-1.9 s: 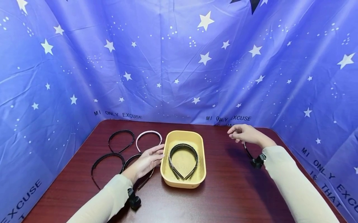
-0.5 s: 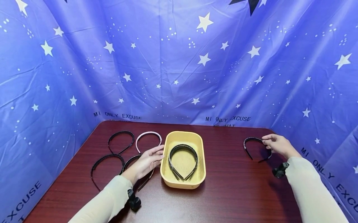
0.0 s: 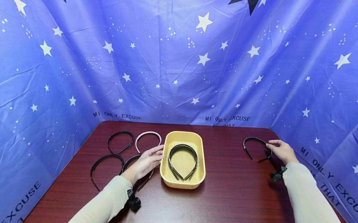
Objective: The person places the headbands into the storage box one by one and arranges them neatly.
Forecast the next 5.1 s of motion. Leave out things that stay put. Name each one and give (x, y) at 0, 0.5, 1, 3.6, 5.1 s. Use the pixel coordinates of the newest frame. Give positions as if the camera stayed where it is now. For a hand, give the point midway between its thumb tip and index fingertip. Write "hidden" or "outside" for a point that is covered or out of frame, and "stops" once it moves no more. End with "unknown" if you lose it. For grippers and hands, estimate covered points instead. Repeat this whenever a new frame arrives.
black toothed headband with gray trim: (257, 149) (257, 149) (257, 149) (254, 150) (238, 146)
right hand: (272, 144) (275, 146) (275, 147) (269, 150) (251, 140)

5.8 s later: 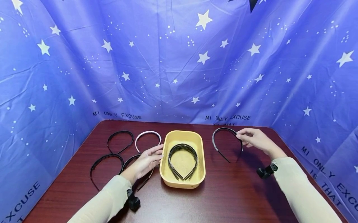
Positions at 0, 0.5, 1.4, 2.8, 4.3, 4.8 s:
black toothed headband with gray trim: (227, 144) (217, 143) (202, 146) (185, 156) (184, 160) (184, 160)
right hand: (240, 135) (229, 134) (213, 138) (198, 145) (197, 149) (197, 149)

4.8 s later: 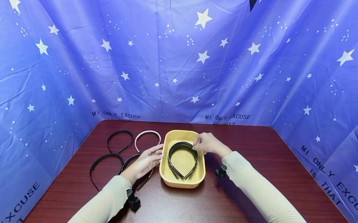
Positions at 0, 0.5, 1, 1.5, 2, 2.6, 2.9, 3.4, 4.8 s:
right hand: (196, 148) (196, 148) (199, 146) (203, 147) (206, 148) (205, 150) stops

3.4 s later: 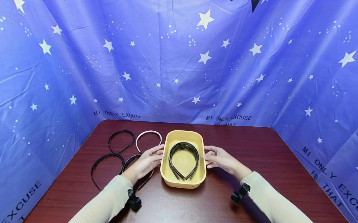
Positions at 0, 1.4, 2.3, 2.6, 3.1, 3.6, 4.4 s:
left hand: (166, 151) (166, 152) (156, 150) (147, 153) (138, 156) stops

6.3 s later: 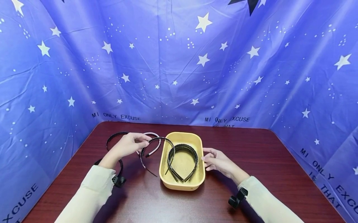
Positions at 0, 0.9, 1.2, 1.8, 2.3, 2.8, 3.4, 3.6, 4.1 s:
black toothed headband: (158, 155) (169, 154) (173, 153) (177, 154) (181, 156) (182, 158) stops
left hand: (151, 142) (161, 140) (165, 141) (169, 142) (173, 142) (176, 144) stops

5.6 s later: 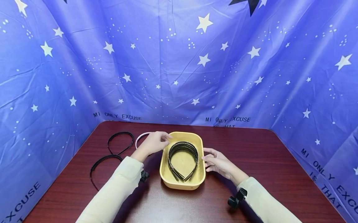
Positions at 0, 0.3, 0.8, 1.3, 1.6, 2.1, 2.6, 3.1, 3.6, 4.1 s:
left hand: (172, 141) (165, 140) (154, 139) (143, 137) (136, 138) (127, 139) (116, 145) (111, 153) (107, 158) (106, 158)

